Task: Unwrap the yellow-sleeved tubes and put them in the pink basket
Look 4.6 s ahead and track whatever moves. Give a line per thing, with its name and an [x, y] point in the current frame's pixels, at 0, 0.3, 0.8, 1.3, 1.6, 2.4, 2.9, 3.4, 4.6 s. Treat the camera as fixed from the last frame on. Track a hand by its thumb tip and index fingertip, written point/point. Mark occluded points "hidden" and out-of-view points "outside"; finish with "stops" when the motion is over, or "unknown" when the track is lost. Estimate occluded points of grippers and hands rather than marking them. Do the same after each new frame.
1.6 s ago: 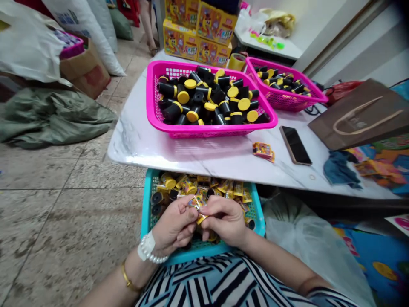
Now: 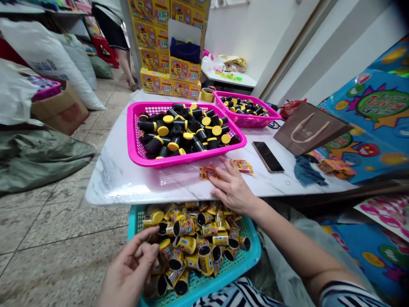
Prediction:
yellow printed sleeve: hidden hidden [204, 185] [205, 204] [197, 233] [185, 226] [163, 224] [141, 225] [156, 203]
black tube with yellow cap: hidden hidden hidden hidden hidden hidden hidden [187, 136] [170, 201]
left hand: [157, 241]/[155, 229] [153, 245]/[154, 233] [152, 259]/[154, 247] [210, 206]/[202, 204] [198, 219]/[193, 221] [177, 237]/[183, 230] [158, 237]/[159, 238] [136, 226]/[145, 226] [153, 201]/[156, 205]
right hand: [209, 190]/[205, 178] [207, 197]/[207, 177] [206, 202]/[201, 185] [211, 206]/[202, 201] [203, 224]/[197, 203] [192, 218]/[192, 233] [171, 230]/[177, 244] [184, 137]/[189, 136] [178, 208]/[177, 194]

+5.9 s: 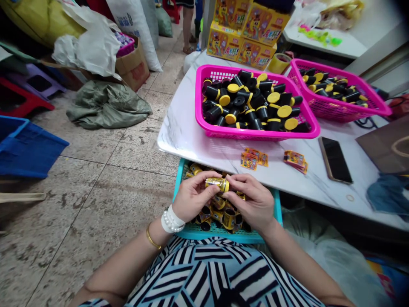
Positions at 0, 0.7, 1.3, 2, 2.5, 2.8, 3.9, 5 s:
yellow printed sleeve: [215, 183] [214, 182] [215, 188] [218, 190] [226, 184] hidden hidden hidden
black tube with yellow cap: [217, 184] [216, 183] [217, 188] [219, 191] [226, 184] hidden hidden hidden
yellow printed sleeve: hidden hidden hidden hidden hidden [247, 157] [220, 173] [204, 168]
left hand: [222, 188]/[222, 177] [218, 188]/[218, 179] [220, 194]/[219, 182] [220, 184]/[218, 200] [226, 192]/[221, 184] [223, 191]/[220, 186] [215, 170]/[213, 181] [195, 164]/[197, 168]
right hand: [226, 192]/[226, 179] [223, 193]/[225, 178] [223, 194]/[221, 186] [223, 196]/[223, 190] [254, 167]/[248, 163] [250, 160]/[249, 157] [218, 171]/[221, 181] [211, 164]/[214, 181]

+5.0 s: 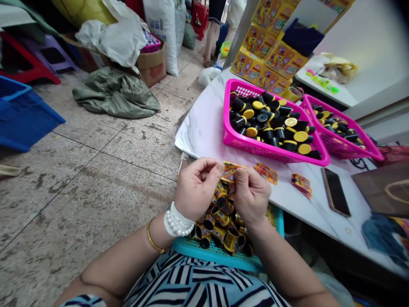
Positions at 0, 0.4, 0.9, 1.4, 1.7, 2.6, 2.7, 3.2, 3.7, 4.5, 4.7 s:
yellow printed sleeve: [230, 172] [230, 173] [217, 175] [216, 156] [216, 151] [224, 165] [225, 166] [237, 174] [247, 170] [241, 176] [245, 178]
black tube with yellow cap: hidden hidden hidden [246, 121] [254, 115] [241, 169] [241, 168] [252, 178] [273, 178] [265, 188] [268, 181]
left hand: [225, 166]/[224, 171] [227, 166]/[227, 174] [214, 171]/[211, 178] [215, 154]/[215, 156] [213, 147]/[213, 148] [230, 160]/[223, 166] [228, 161]/[222, 167] [242, 174]/[230, 174] [247, 171]/[239, 170] [237, 173]/[234, 176] [240, 175]/[238, 177]
right hand: [238, 169]/[235, 188] [235, 174]/[233, 190] [231, 163]/[229, 167] [238, 127]/[236, 118] [249, 123]/[249, 110] [239, 175]/[233, 153] [237, 174]/[235, 152] [248, 184]/[248, 163] [270, 185]/[272, 170] [265, 193]/[265, 180] [266, 187]/[267, 175]

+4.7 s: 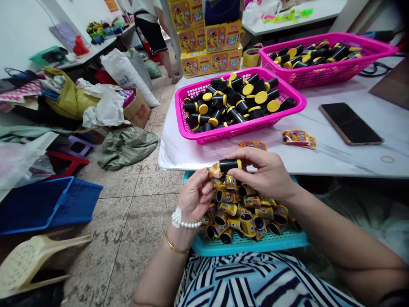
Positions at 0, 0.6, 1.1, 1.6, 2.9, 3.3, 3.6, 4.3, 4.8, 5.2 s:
yellow printed sleeve: [215, 171] [209, 173] [208, 175] [204, 185] [218, 189] [217, 197] [217, 200] [221, 205] [228, 222] [232, 223]
black tube with yellow cap: [230, 165] [222, 168] [220, 174] [212, 185] [220, 189] [218, 199] [218, 201] [222, 207] [229, 224] [232, 225]
left hand: [209, 170]/[208, 173] [205, 170]/[201, 174] [204, 171]/[205, 176] [211, 187]/[210, 178] [220, 194]/[220, 182] [217, 197]/[219, 198] [217, 199]/[220, 203] [220, 202]/[223, 208] [228, 214]/[229, 236] [229, 212]/[227, 235]
right hand: [231, 171]/[226, 160] [223, 177]/[229, 160] [222, 184]/[222, 173] [220, 197]/[216, 180] [227, 198]/[225, 181] [225, 206]/[224, 199] [228, 207]/[223, 202] [230, 216]/[226, 212] [238, 229]/[232, 227] [242, 236]/[236, 240]

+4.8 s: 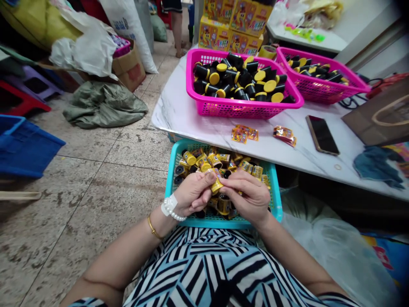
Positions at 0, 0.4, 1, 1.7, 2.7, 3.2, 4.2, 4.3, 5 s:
yellow printed sleeve: [215, 180] [218, 181] [231, 177] hidden hidden hidden hidden hidden hidden
black tube with yellow cap: [215, 182] [217, 183] [231, 177] hidden hidden hidden hidden hidden hidden
yellow printed sleeve: hidden hidden [236, 134] [236, 132] [231, 148] [222, 148] [193, 148] [194, 144] [213, 142]
black tube with yellow cap: hidden hidden hidden hidden hidden hidden [214, 80] [217, 85] [226, 138]
left hand: [218, 171]/[211, 194] [218, 172]/[209, 194] [235, 177]/[237, 174] [228, 148]/[220, 152] [219, 152]/[225, 156] [217, 147]/[217, 151] [197, 143]/[196, 154] [197, 142]/[195, 151] [213, 141]/[212, 146]
right hand: [221, 188]/[219, 181] [226, 191]/[220, 191] [240, 135]/[240, 136] [242, 131]/[240, 136] [238, 140]/[238, 157] [222, 150]/[221, 154] [225, 88]/[212, 93] [230, 90]/[217, 94] [225, 140]/[228, 134]

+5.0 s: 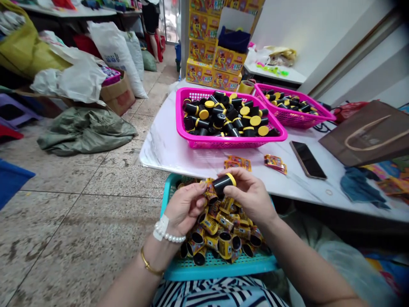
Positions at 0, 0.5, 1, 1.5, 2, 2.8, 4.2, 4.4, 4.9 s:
yellow printed sleeve: [209, 185] [205, 188] [201, 191] [215, 193] [211, 196] [217, 207] [218, 216] [212, 214] hidden
black tube with yellow cap: [224, 183] [219, 189] [216, 195] [226, 196] [214, 197] [219, 209] [219, 217] [213, 215] hidden
left hand: [209, 185]/[208, 188] [203, 184]/[204, 188] [204, 188]/[201, 195] [210, 194]/[208, 186] [217, 198]/[217, 191] [217, 201]/[217, 207] [222, 208]/[223, 221] [219, 209]/[218, 216] [214, 189]/[208, 184]
right hand: [223, 187]/[224, 177] [213, 197]/[219, 183] [210, 206]/[217, 189] [218, 210]/[226, 190] [224, 205]/[221, 193] [224, 213]/[224, 204] [226, 225]/[222, 226] [232, 223]/[228, 207] [231, 170]/[230, 172]

